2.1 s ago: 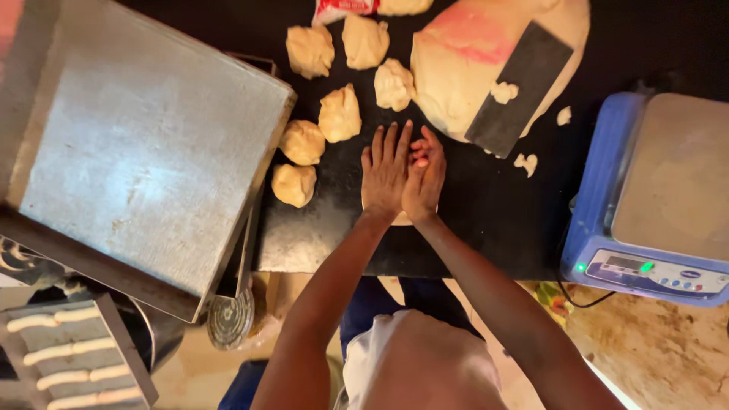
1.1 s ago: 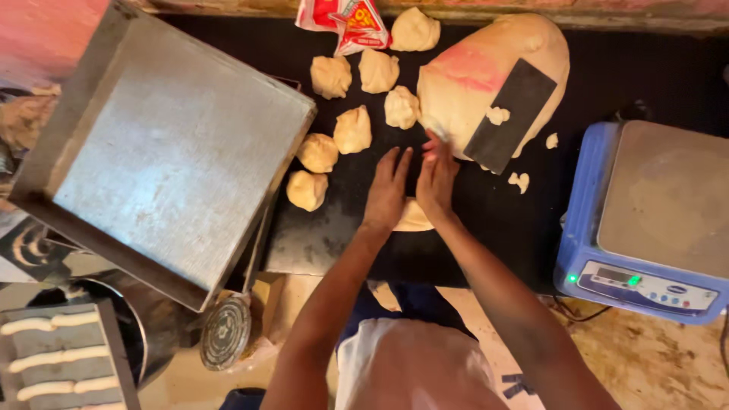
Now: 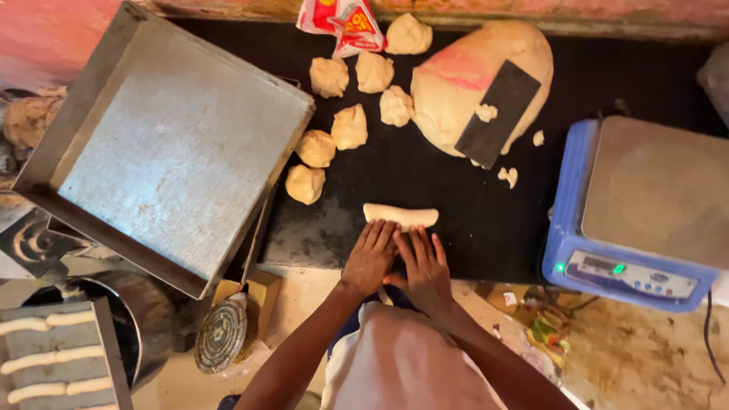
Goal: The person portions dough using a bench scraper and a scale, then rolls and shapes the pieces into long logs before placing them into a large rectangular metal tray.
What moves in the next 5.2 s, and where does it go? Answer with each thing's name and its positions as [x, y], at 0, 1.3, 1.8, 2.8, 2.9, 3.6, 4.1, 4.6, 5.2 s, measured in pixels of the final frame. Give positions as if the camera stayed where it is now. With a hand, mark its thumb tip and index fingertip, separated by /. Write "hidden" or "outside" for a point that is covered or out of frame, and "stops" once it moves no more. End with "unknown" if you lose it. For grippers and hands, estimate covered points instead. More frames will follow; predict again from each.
pale dough piece: [401, 216] [398, 203] [403, 199] [396, 204] [398, 205] [407, 204] [400, 213] [403, 180] [407, 176]
left hand: [391, 256]/[396, 227] [414, 244]/[402, 198] [399, 232]/[392, 202] [393, 243]/[389, 212] [393, 234]/[389, 210] [413, 262]/[399, 208] [401, 282]/[394, 220] [406, 229]/[393, 178] [413, 176]/[417, 164]
right hand: [382, 278]/[402, 233] [398, 192]/[410, 167] [392, 171]/[413, 124] [393, 170]/[416, 145] [401, 169]/[419, 137] [387, 249]/[417, 204] [374, 266]/[402, 219] [379, 219]/[411, 167] [387, 180]/[406, 124]

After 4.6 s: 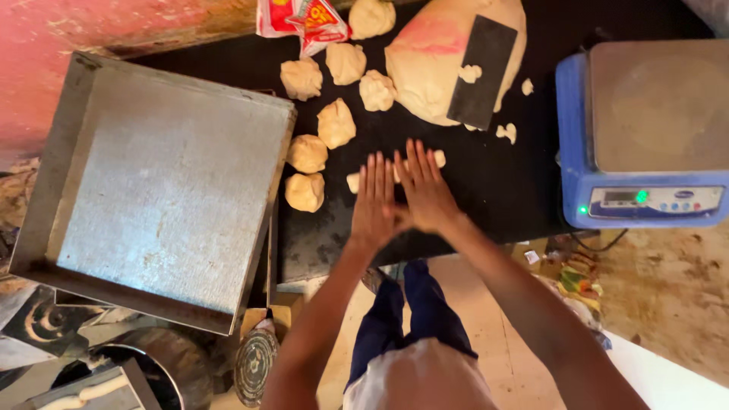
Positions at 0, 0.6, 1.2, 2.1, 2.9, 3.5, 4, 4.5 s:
pale dough piece: [396, 171] [399, 163] [388, 153] [411, 231] [417, 211] [415, 203] [408, 181] [395, 162]
left hand: [413, 217]/[387, 170] [406, 164]/[406, 152] [356, 189]/[339, 177] [393, 249]/[372, 222] [450, 273]/[406, 218] [456, 266]/[408, 210] [440, 231]/[398, 178] [429, 171]/[372, 137]
right hand: [383, 213]/[401, 155] [382, 173]/[387, 115] [352, 132]/[362, 120] [435, 233]/[439, 210] [415, 248]/[418, 210] [421, 242]/[421, 202] [417, 209]/[417, 168] [403, 172]/[405, 128]

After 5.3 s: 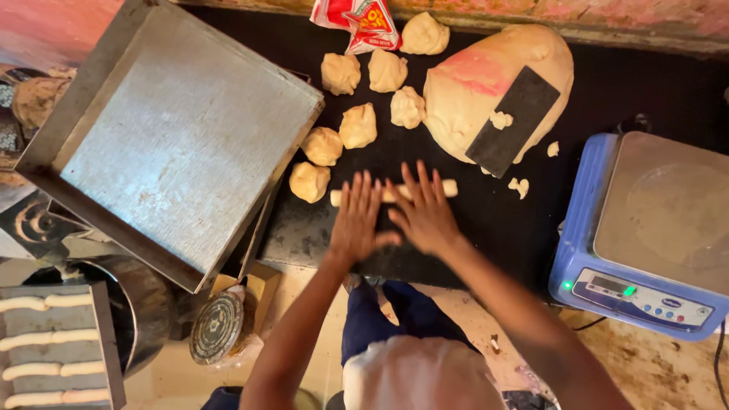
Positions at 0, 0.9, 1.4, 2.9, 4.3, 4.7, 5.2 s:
pale dough piece: [394, 192] [396, 219] [400, 244] [405, 231] [394, 223] [396, 219] [280, 221]
left hand: [402, 239]/[376, 182] [356, 246]/[332, 226] [370, 251]/[355, 235] [401, 274]/[388, 237] [341, 241]/[328, 217] [349, 229]/[328, 212] [217, 212]/[186, 184]
right hand: [391, 216]/[391, 181] [413, 266]/[420, 230] [430, 261]/[426, 237] [404, 270]/[405, 241] [463, 258]/[472, 223] [456, 240]/[471, 211] [306, 273]/[300, 249]

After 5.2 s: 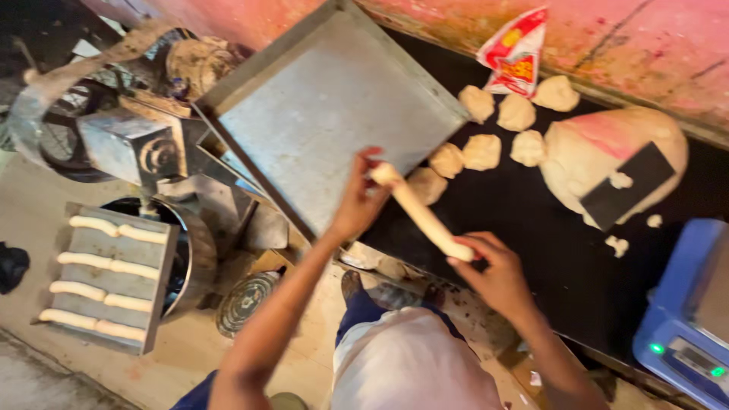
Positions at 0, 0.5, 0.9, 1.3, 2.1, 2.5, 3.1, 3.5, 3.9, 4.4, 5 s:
pale dough piece: [421, 214] [307, 200] [299, 201] stops
pale dough piece: [426, 186] [426, 186] [426, 186] [426, 186] [493, 243] [489, 256] [585, 269] [515, 238] [514, 231] [514, 230] [503, 256]
left hand: [392, 185]/[379, 154] [277, 172]/[279, 151] [270, 166]/[272, 152] [268, 167]/[267, 148] [435, 247]/[438, 243] [493, 242]/[495, 245] [490, 219]/[475, 191] [456, 232]/[455, 203] stops
right hand: [454, 262]/[457, 240] [312, 226]/[319, 211] [304, 233]/[314, 219] [342, 214]/[349, 212] [501, 260]/[507, 249] [520, 256]/[531, 238] [567, 253]/[566, 243] [511, 214]/[529, 207] [515, 209]/[523, 218] [521, 205]/[539, 192] [497, 240]/[520, 235]

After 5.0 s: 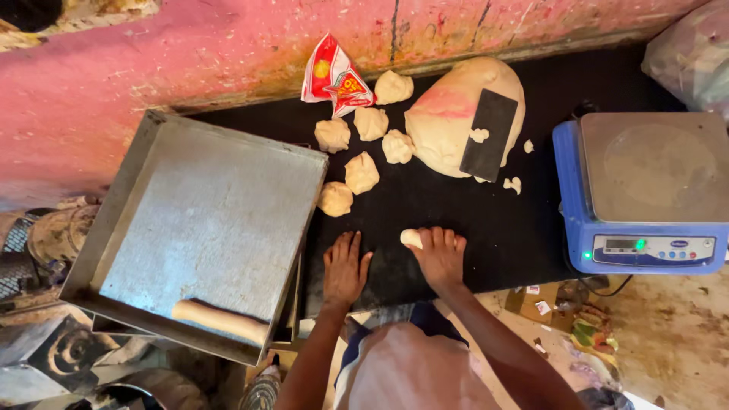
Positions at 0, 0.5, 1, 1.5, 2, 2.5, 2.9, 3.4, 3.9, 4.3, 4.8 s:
pale dough piece: [427, 239] [422, 235] [419, 223] [408, 218] [415, 241] [410, 218] [411, 220] [404, 195] [401, 213] [410, 223] [418, 231]
left hand: [371, 254]/[356, 231] [371, 250]/[359, 229] [400, 200]/[396, 173] [413, 185]/[403, 162] [428, 299]/[417, 245] [427, 268]/[404, 210] [409, 183]/[392, 161] [389, 152]/[369, 135] [361, 197]/[343, 178] [379, 220]/[369, 208] [414, 248]/[389, 212]
right hand: [408, 236]/[423, 220] [403, 248]/[408, 228] [414, 176]/[421, 163] [416, 174]/[421, 155] [408, 290]/[422, 240] [411, 242]/[413, 204] [407, 185]/[406, 161] [393, 162]/[392, 136] [420, 176]/[423, 156] [436, 207]/[438, 198] [432, 250]/[424, 222]

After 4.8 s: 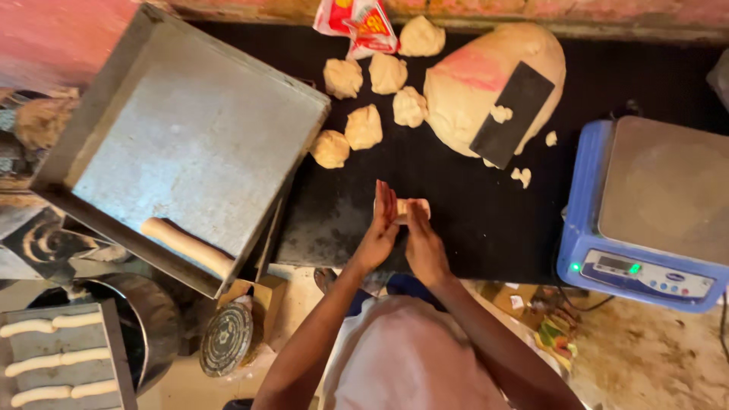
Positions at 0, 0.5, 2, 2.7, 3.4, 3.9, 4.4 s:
left hand: [397, 228]/[380, 185] [372, 179]/[362, 141] [328, 213]/[310, 186] [411, 177]/[408, 147] [412, 201]/[410, 181] [400, 255]/[404, 225] [400, 244]/[391, 212]
right hand: [415, 233]/[413, 204] [427, 180]/[425, 159] [390, 155]/[414, 122] [403, 164]/[414, 137] [397, 201]/[414, 180] [394, 270]/[417, 229] [388, 259]/[412, 218]

